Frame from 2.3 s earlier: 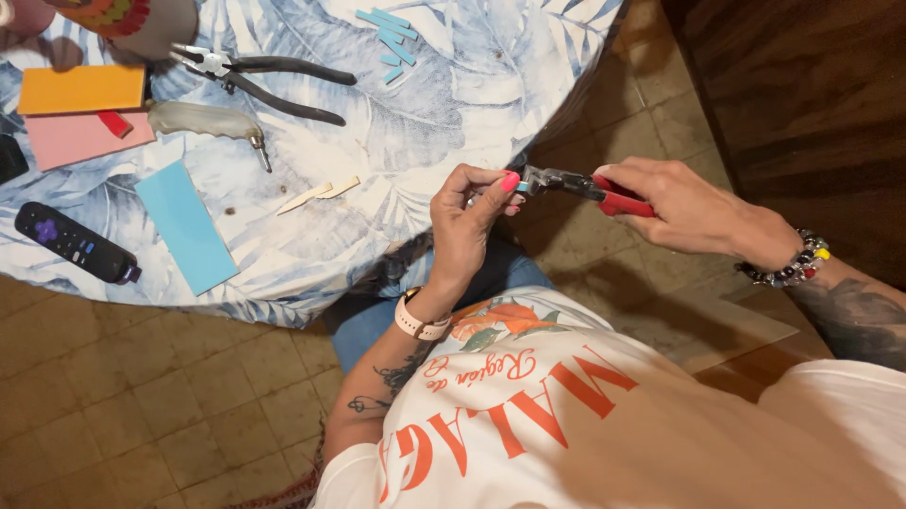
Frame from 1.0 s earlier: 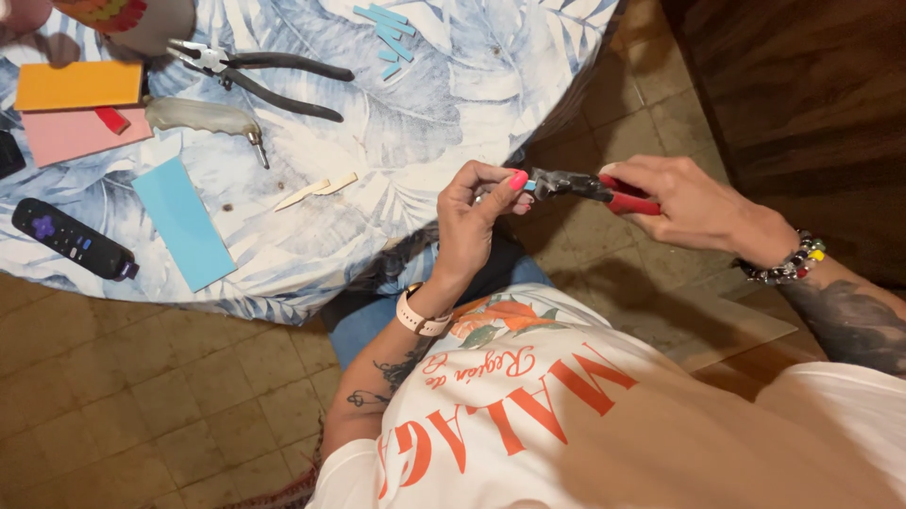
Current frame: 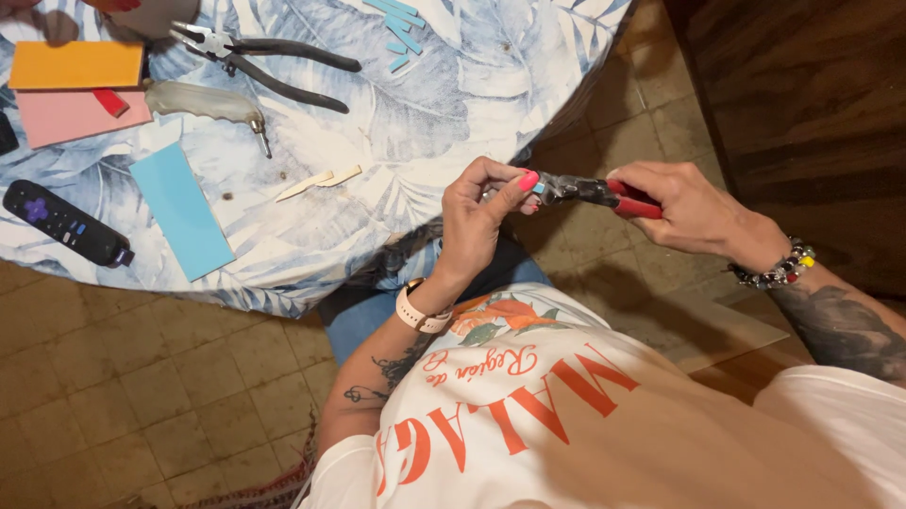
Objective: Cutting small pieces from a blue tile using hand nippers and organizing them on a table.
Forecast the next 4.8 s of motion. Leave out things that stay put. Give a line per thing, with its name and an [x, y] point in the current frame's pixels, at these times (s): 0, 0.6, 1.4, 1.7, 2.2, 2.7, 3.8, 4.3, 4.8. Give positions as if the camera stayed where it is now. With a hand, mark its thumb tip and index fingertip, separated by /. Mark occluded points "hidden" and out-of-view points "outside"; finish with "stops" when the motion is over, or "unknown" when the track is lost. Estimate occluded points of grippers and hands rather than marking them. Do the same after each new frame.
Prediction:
red-handled tile nippers: [603, 194] [584, 178] [557, 177] [572, 190] [599, 206] [600, 208] [619, 196] [599, 200] [602, 203]
small blue tile strip: [537, 188] [494, 142] [440, 82] stops
blue tile strip with cream side: [341, 177] [346, 176] [352, 174] [445, 181] [519, 217] [520, 221] [517, 179] [524, 189] [524, 193]
left hand: [530, 181]/[525, 181] [425, 80]/[417, 73] [341, 173]/[337, 175] [430, 186]/[438, 184] [504, 214]/[513, 225] [502, 218]/[512, 233] [519, 180]/[512, 176] [526, 188]/[517, 175] [525, 194]/[517, 187]
right hand: [631, 205]/[615, 196] [572, 209]/[562, 200] [542, 210]/[525, 202] [578, 220]/[564, 183] [635, 220]/[610, 201] [636, 221]/[617, 204] [646, 223]/[626, 194] [623, 234]/[609, 197] [632, 225]/[611, 205]

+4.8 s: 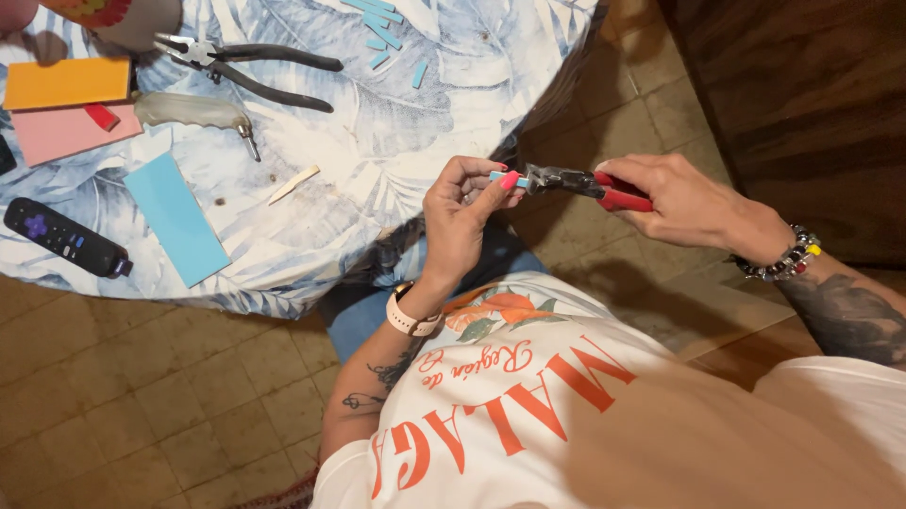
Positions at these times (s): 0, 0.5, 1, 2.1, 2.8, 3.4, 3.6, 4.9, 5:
red-handled tile nippers: [589, 185] [602, 185] [590, 158] [512, 35] [603, 168] [605, 184] [610, 183] [606, 187] [604, 189]
blue tile strip with cream side: [510, 180] [517, 179] hidden [424, 67] stops
long blue tile strip with cream side: [293, 185] [293, 185] [293, 185] [297, 165] [500, 197] [518, 205] [523, 202] [517, 176] [516, 178]
left hand: [508, 179]/[501, 173] [516, 179]/[508, 174] [424, 90]/[414, 90] [281, 176]/[288, 179] [489, 195]/[494, 206] [510, 204]/[511, 218] [512, 202]/[514, 216] [510, 176]/[497, 167] [510, 177]/[495, 168]
right hand: [621, 205]/[599, 186] [629, 195]/[627, 192] [579, 189]/[571, 188] [485, 78]/[472, 77] [644, 182]/[619, 161] [677, 197]/[626, 169] [680, 196]/[639, 174] [648, 219]/[620, 183] [645, 219]/[617, 185]

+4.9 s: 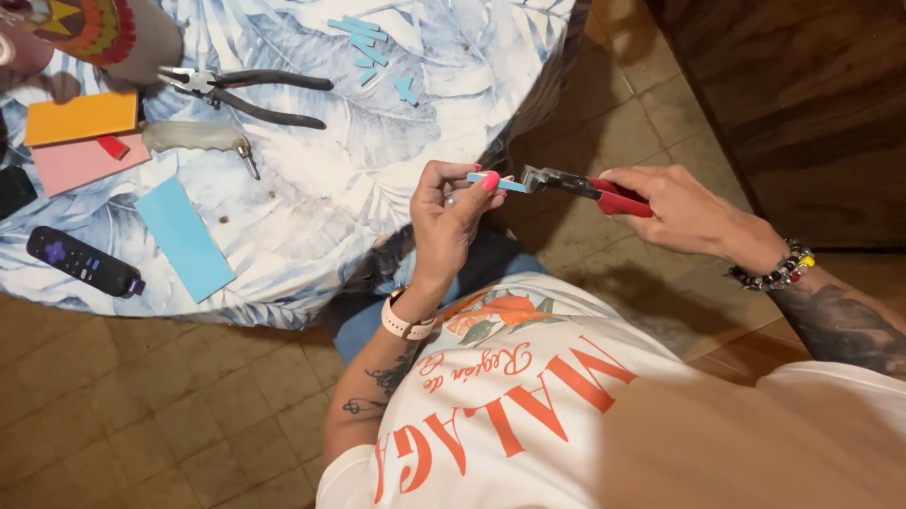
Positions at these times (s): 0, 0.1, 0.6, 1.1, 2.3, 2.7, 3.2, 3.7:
red-handled tile nippers: [586, 188] [584, 190] [583, 194] [592, 194] [590, 194] [591, 196] [593, 193] [583, 133]
long blue tile strip with cream side: [497, 182] [496, 185] [494, 184] [499, 184] [500, 187] [504, 188] [504, 187] [412, 117]
left hand: [487, 183]/[475, 175] [487, 183]/[473, 176] [485, 183]/[472, 177] [491, 183]/[480, 178] [493, 185]/[480, 179] [497, 186]/[484, 182] [497, 185]/[485, 180] [409, 106]/[394, 104]
right hand: [628, 217]/[599, 184] [626, 217]/[597, 186] [622, 215]/[596, 194] [630, 209]/[619, 200] [618, 209]/[598, 192] [614, 212]/[600, 197] [617, 209]/[603, 192] [569, 158]/[552, 161]

